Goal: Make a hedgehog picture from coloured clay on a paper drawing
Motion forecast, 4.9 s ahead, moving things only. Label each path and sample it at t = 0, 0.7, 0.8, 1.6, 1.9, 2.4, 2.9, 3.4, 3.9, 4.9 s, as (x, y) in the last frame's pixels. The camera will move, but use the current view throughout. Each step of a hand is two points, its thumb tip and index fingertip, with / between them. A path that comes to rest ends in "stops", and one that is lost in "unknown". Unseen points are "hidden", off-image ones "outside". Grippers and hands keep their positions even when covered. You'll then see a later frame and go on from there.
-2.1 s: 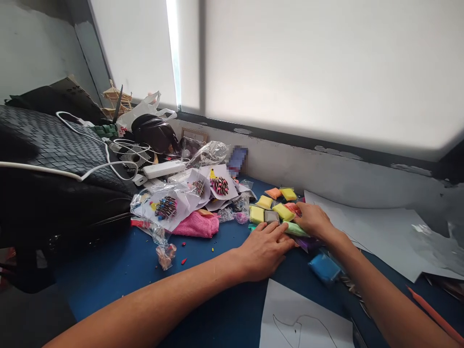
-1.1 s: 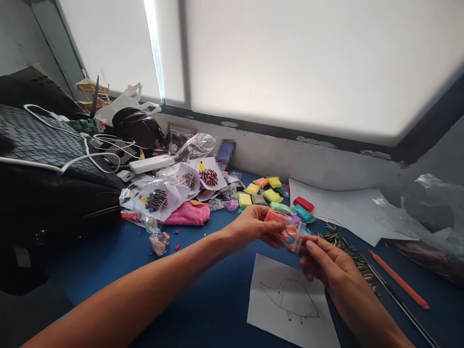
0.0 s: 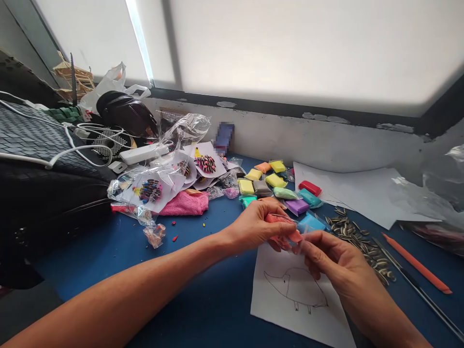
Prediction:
salmon-pink clay packet: (285, 230) (285, 234) (286, 235) (289, 230) (273, 203) (280, 202) (268, 200) stops
small piece of salmon-pink clay: hidden hidden hidden hidden (316, 230) (319, 231) (306, 253) (315, 250) (310, 259) (297, 260)
left hand: (314, 229)/(295, 232) (313, 228)/(297, 240) (314, 232)/(296, 243) (311, 236)/(298, 227) (286, 200)/(284, 205) (289, 198)/(292, 192) (325, 246)/(304, 262) (284, 255)/(283, 241) (292, 273)/(278, 262) (307, 274)/(303, 267)
right hand: (300, 237)/(298, 251) (298, 242)/(298, 227) (297, 243)/(295, 227) (303, 243)/(302, 240) (315, 230)/(312, 232) (318, 231)/(314, 232) (302, 255)/(299, 245) (314, 255)/(313, 248) (306, 261)/(305, 258) (301, 264)/(300, 256)

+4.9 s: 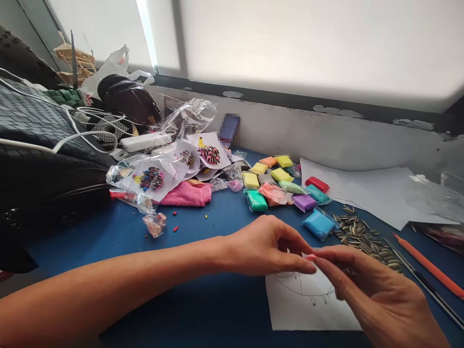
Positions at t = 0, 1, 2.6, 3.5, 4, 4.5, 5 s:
small piece of salmon-pink clay: (310, 257) (301, 275) hidden hidden hidden hidden (287, 266)
paper with hedgehog drawing: (312, 288) (303, 286) (301, 275) stops
left hand: (321, 272)/(315, 265) (282, 257)/(272, 255) (287, 288)/(297, 261) (285, 295)/(306, 259) (284, 298)/(305, 259) (281, 293)/(302, 256) (276, 299)/(306, 258)
right hand: (315, 261)/(313, 254) (309, 280)/(304, 277) unknown

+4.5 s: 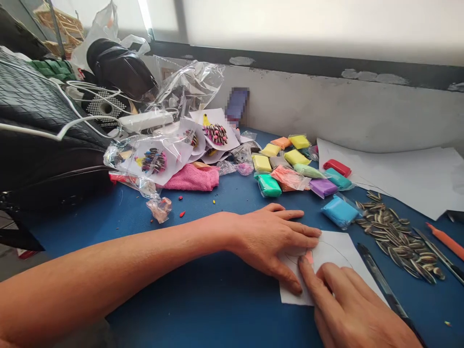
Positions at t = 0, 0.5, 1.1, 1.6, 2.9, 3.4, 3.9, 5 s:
left hand: (300, 287)/(322, 247) (294, 292)/(327, 251) (292, 288)/(324, 247) (292, 293)/(325, 250) (293, 292)/(325, 248) (292, 288)/(323, 248) (294, 297)/(322, 247) (294, 293)/(324, 252)

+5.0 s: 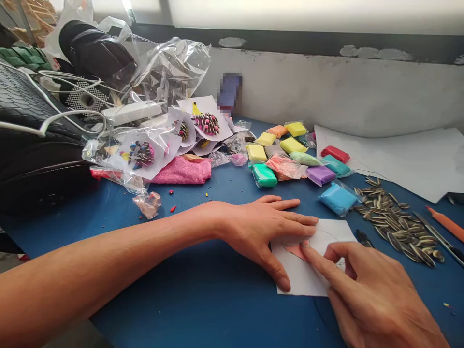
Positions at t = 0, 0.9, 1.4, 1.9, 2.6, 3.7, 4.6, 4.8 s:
right hand: (329, 274)/(302, 244) (305, 275)/(280, 253) unknown

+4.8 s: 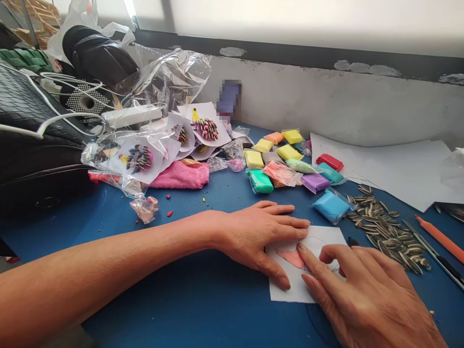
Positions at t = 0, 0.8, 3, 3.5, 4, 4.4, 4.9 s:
paper with hedgehog drawing: (311, 264) (311, 264) (311, 264) (311, 264) (311, 261) (313, 265) (305, 246)
left hand: (291, 288)/(314, 239) (288, 287)/(313, 239) (287, 279)/(312, 236) (287, 279)/(311, 236) (289, 235)/(304, 226) (282, 229)/(279, 233) (275, 226)/(285, 230)

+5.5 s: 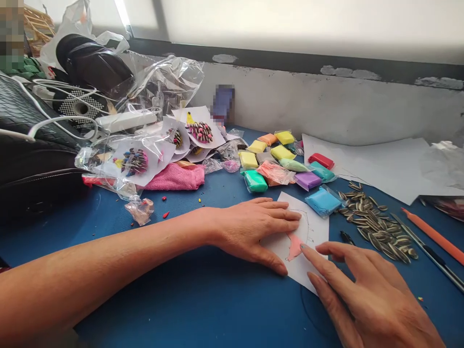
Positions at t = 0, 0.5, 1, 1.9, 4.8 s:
right hand: (315, 275)/(302, 244) (302, 269)/(292, 242) (294, 281)/(285, 255) (308, 281)/(302, 250) (302, 286)/(293, 258)

